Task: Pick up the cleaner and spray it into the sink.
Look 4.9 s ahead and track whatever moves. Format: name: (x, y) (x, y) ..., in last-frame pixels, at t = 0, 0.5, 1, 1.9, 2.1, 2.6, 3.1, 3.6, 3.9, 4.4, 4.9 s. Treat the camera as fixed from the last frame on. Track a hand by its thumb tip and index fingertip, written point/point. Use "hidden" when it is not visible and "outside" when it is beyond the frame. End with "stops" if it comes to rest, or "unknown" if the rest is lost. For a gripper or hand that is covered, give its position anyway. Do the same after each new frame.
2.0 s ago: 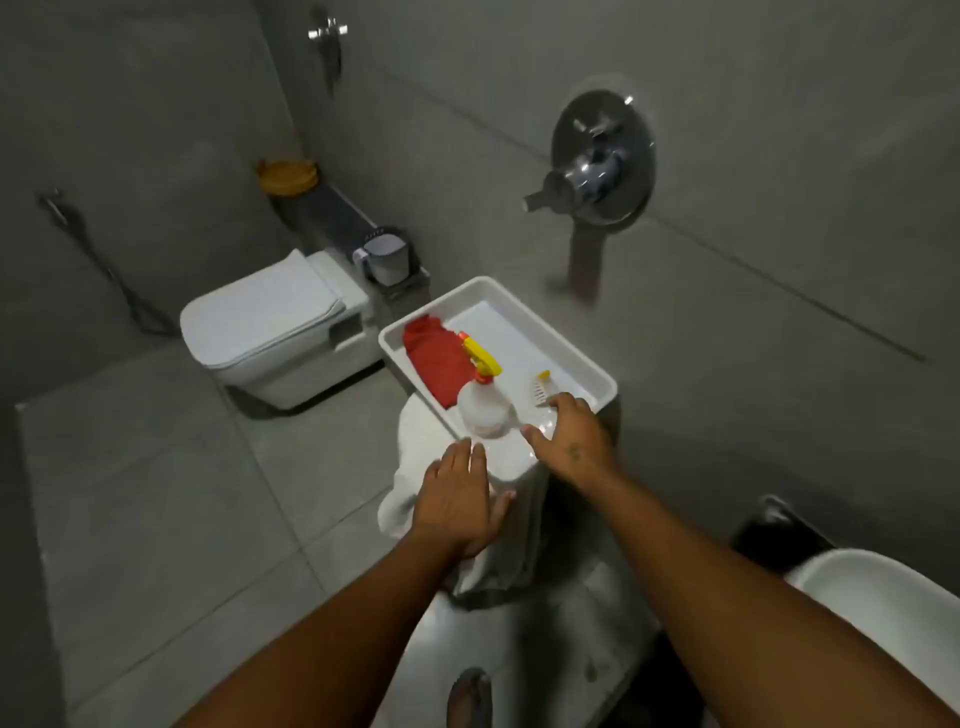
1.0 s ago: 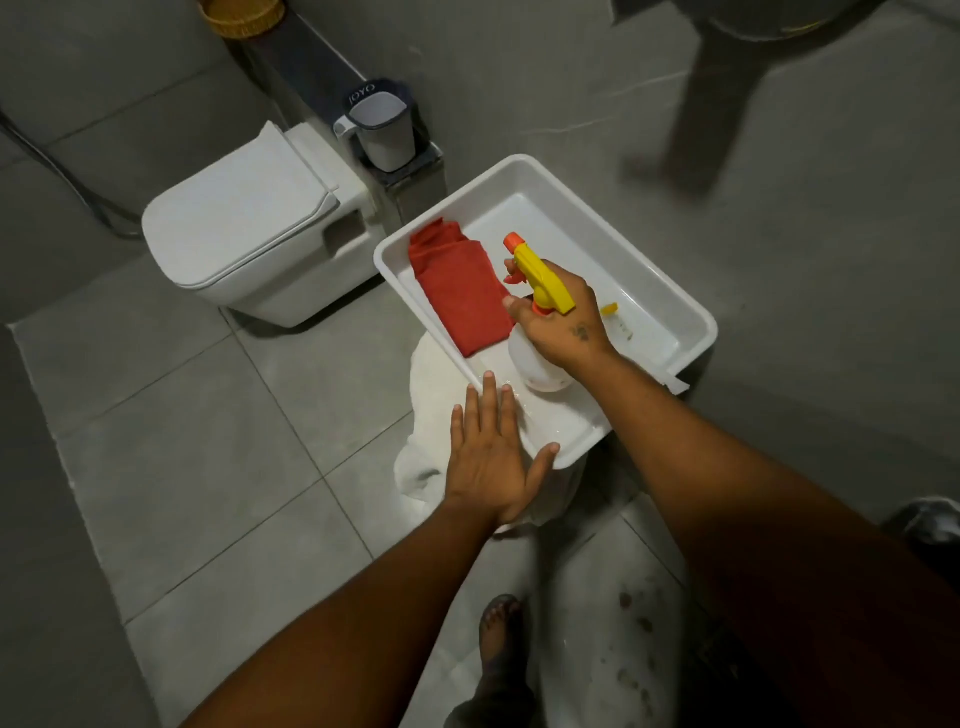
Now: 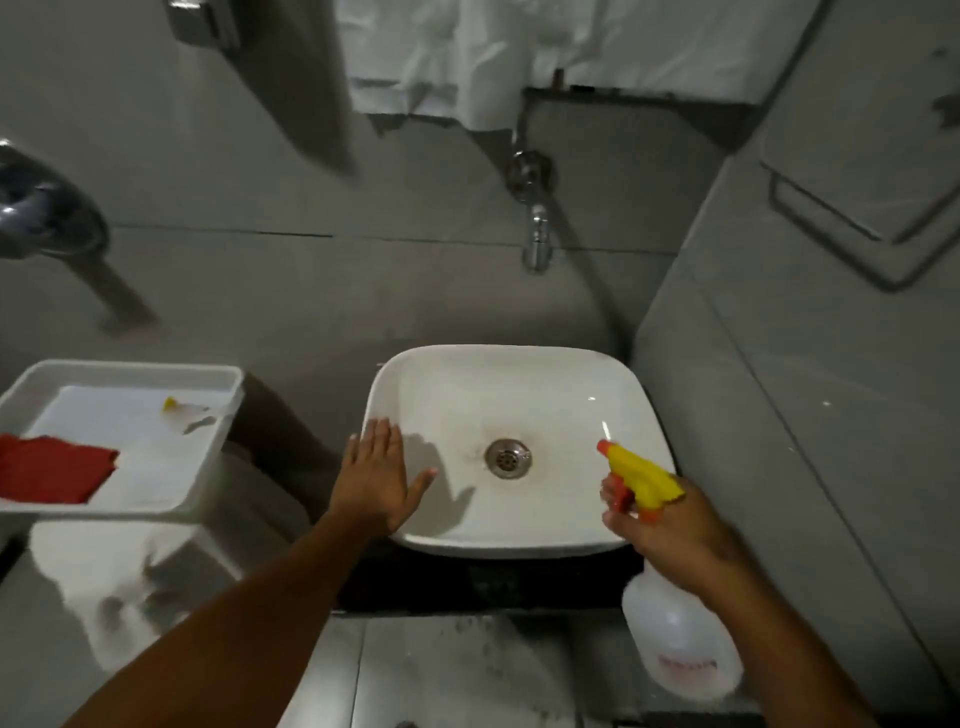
white spray bottle with yellow trigger: (670, 593) (658, 614) (645, 550) (595, 567) (610, 596) (630, 581) (612, 571) (614, 571) (573, 525) (194, 389) (101, 442)
left hand: (433, 462)/(389, 420) (422, 463)/(377, 423) (422, 462)/(375, 422) (423, 461)/(375, 420) (422, 462)/(376, 421) (424, 462)/(377, 421) (423, 462)/(376, 421) (423, 463)/(375, 420) (410, 456)/(370, 421) (167, 478)/(127, 476) (153, 483)/(113, 484)
right hand: (608, 517)/(597, 448) (588, 524)/(602, 477) (575, 473)/(601, 450) (512, 493)/(550, 479) (526, 508)/(554, 480) (563, 488)/(585, 464) (538, 471)/(552, 438) (551, 476)/(573, 463) (515, 448)/(520, 437) (119, 376)/(101, 348) (55, 429)/(65, 430)

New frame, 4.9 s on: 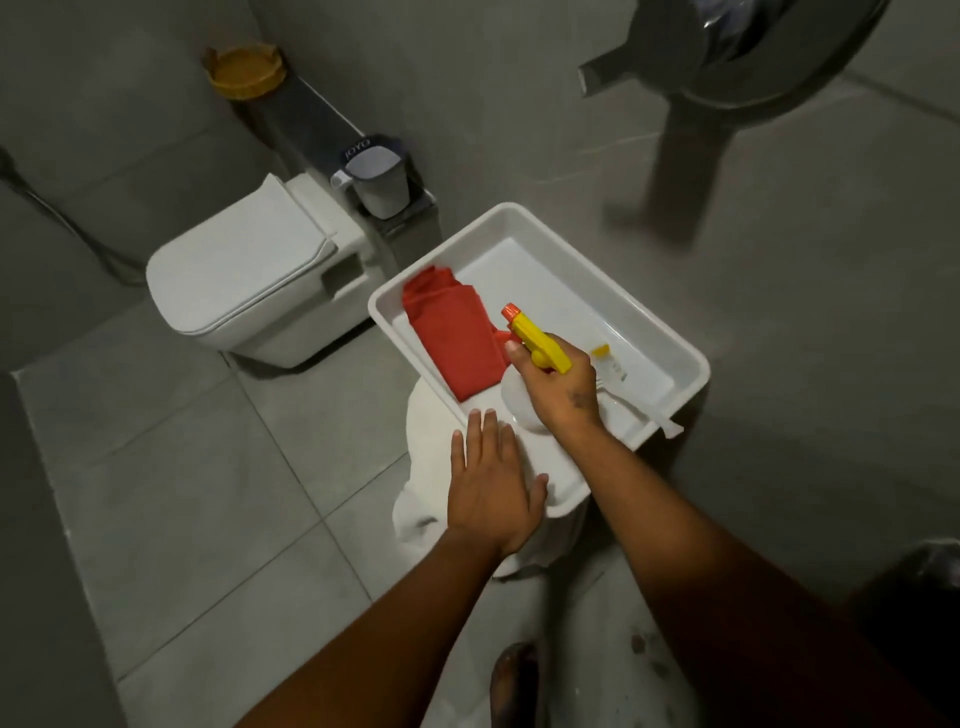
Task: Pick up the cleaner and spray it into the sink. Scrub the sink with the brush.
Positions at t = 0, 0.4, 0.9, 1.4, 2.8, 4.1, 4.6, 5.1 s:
white scrub brush with yellow tip: (619, 384) (605, 376) (674, 385) outside outside outside outside outside
left hand: (545, 466)/(505, 418) (547, 471)/(508, 425) (593, 514)/(546, 453) outside outside outside outside outside
right hand: (509, 345)/(514, 349) (627, 404)/(630, 389) (714, 424)/(698, 410) outside outside outside outside outside

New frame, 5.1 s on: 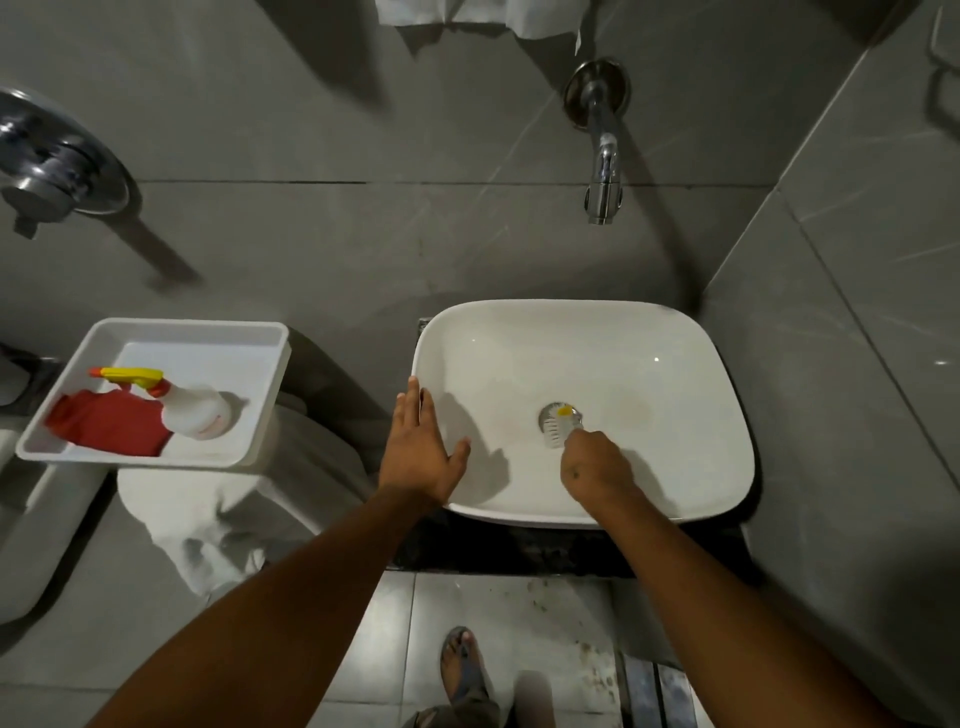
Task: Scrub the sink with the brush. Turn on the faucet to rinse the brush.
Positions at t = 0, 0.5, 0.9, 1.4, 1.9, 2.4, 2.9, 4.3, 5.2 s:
white scrub brush with yellow tip: (564, 428) (592, 429) (595, 356) (594, 338) (591, 345) (601, 351) (604, 353) (603, 328) (397, 328)
left hand: (468, 437)/(421, 390) (471, 431)/(425, 388) (660, 192)/(608, 184) (630, 204)/(627, 196) (632, 185)/(604, 212) (620, 200)/(615, 197) (618, 203)/(613, 207) (633, 193)/(594, 196) (369, 391)/(343, 372)
right hand: (577, 453)/(573, 449) (611, 454)/(608, 447) (612, 382)/(612, 367) (614, 364)/(605, 357) (604, 373)/(604, 371) (617, 376)/(615, 380) (617, 379)/(614, 383) (629, 364)/(617, 355) (427, 341)/(421, 339)

